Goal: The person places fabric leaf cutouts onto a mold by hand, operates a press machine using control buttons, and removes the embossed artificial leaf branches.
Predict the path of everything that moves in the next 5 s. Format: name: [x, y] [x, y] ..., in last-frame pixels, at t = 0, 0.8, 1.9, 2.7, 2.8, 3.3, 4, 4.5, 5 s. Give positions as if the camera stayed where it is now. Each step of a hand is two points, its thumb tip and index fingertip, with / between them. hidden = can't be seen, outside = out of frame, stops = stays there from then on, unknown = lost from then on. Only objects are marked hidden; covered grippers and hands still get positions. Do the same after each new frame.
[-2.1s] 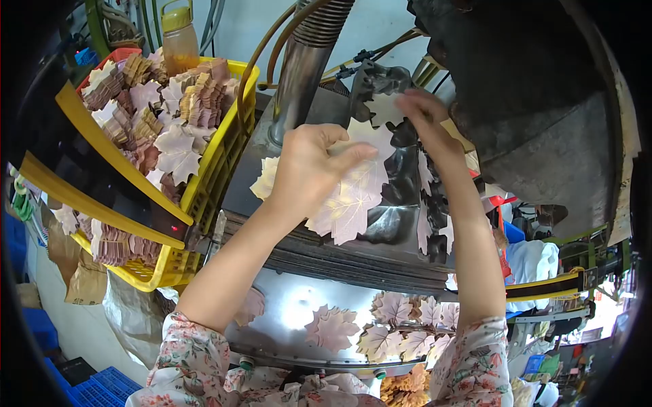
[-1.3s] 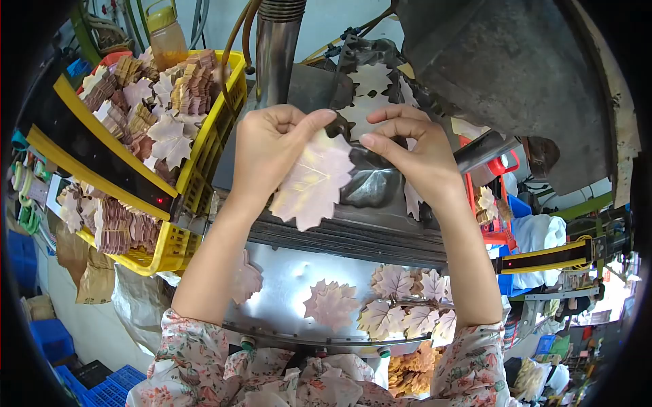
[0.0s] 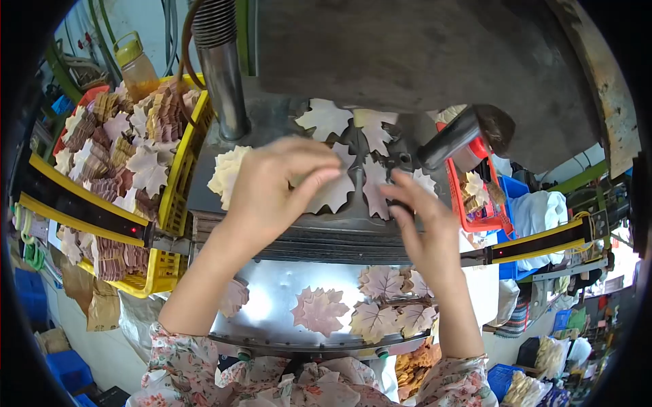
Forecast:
embossed maple leaf branch: hidden [355, 111] [330, 321] [317, 314] [317, 314] [322, 317] [418, 304] [405, 308] [405, 308]
pink fabric leaf: hidden hidden hidden hidden hidden hidden hidden [324, 308] [309, 312]
left hand: [325, 173]/[326, 156] [294, 63]/[317, 85] [297, 354]/[297, 316] [239, 355]/[234, 357] [238, 355]/[234, 357] [288, 324]/[285, 315] [374, 324]/[379, 309] [312, 314]/[306, 306] [304, 316]/[296, 297]
right hand: [399, 205]/[400, 169] [365, 121]/[358, 108] [378, 350]/[380, 345] [381, 358]/[387, 363] [382, 358]/[385, 363] [369, 348]/[374, 343] [459, 309]/[467, 292] [358, 331]/[362, 321] [322, 315]/[325, 307]

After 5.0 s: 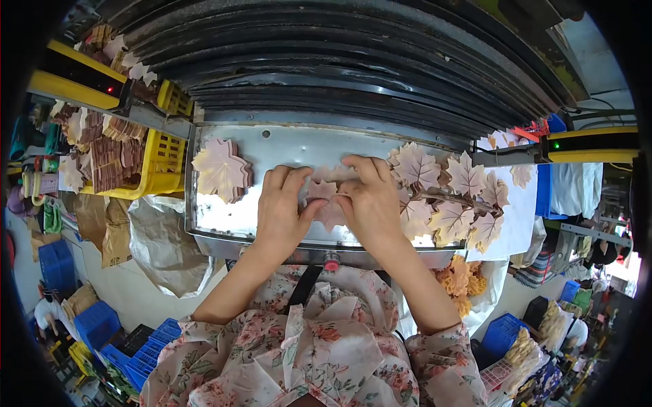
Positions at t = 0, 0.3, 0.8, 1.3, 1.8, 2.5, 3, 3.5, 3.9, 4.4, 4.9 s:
pink fabric leaf: [326, 201] [328, 191] [320, 194] [329, 203] [333, 165] [411, 27] stops
pink fabric leaf: hidden hidden [333, 188] [339, 198] [378, 156] outside outside stops
medium yellow-pink fabric leaf: hidden hidden hidden hidden hidden hidden hidden outside outside [297, 1] outside
large yellow-pink fabric leaf: hidden hidden hidden hidden [246, 31] [246, 31] [250, 30] [255, 5] [292, 5] [271, 22] [285, 5]
left hand: [318, 203]/[310, 176] [314, 209]/[303, 178] [319, 206]/[307, 181] [307, 184]/[291, 168] [315, 146]/[311, 141] outside [254, 7]/outside outside outside outside outside
right hand: [341, 202]/[345, 191] [342, 198]/[348, 191] [344, 191]/[341, 182] [347, 189]/[344, 180] [401, 148]/[401, 143] outside outside outside outside outside outside

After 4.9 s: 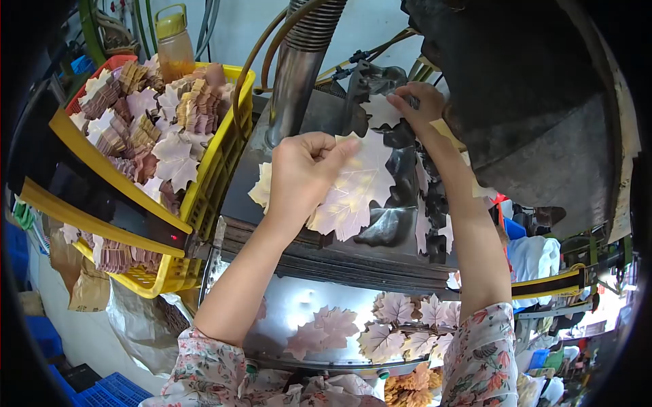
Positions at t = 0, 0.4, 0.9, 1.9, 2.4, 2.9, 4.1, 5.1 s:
embossed maple leaf branch: hidden hidden hidden hidden [476, 174] [403, 270] [341, 354] [430, 331]
medium yellow-pink fabric leaf: [367, 163] [382, 150] [384, 150] [384, 150] [384, 150] [384, 150] hidden hidden
large yellow-pink fabric leaf: [344, 201] [333, 209] [374, 207] [393, 214] [393, 214] hidden hidden hidden
left hand: [354, 146]/[343, 164] [346, 158]/[337, 169] [322, 150]/[306, 164] [384, 218]/[385, 201] [405, 138]/[397, 145] [401, 261]/[416, 246] [237, 363]/[228, 369] [410, 336]/[409, 331]
right hand: [397, 108]/[404, 105] [401, 134]/[409, 133] [390, 182]/[398, 182] [443, 254]/[450, 226] [507, 155]/[490, 131] [441, 316]/[421, 317] [386, 376]/[386, 382] [457, 336]/[463, 325]

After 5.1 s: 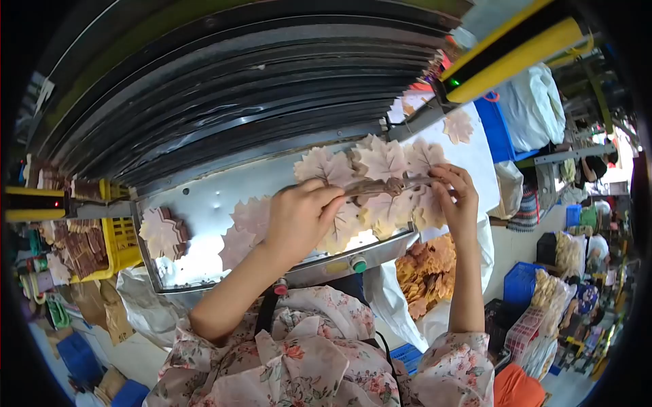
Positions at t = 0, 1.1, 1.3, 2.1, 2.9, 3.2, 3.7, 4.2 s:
embossed maple leaf branch: [382, 189] [335, 188] stops
pink fabric leaf: [253, 219] [229, 224] [252, 217] [239, 227] [241, 219] [241, 213] [231, 49] [235, 52]
pink fabric leaf: hidden [268, 225] [287, 228] [252, 207] [249, 196] [255, 185] outside [233, 9]
left hand: [341, 203]/[338, 196] [237, 223]/[226, 218] [245, 209]/[234, 203] [233, 224]/[223, 207] [231, 215]/[230, 210] [222, 216]/[219, 210] [219, 35]/[199, 32] [152, 50]/[138, 50]
right hand: [438, 188]/[438, 170] [270, 236]/[270, 224] [291, 230]/[291, 220] [254, 207]/[250, 190] [257, 189]/[254, 169] [261, 188]/[259, 169] outside outside

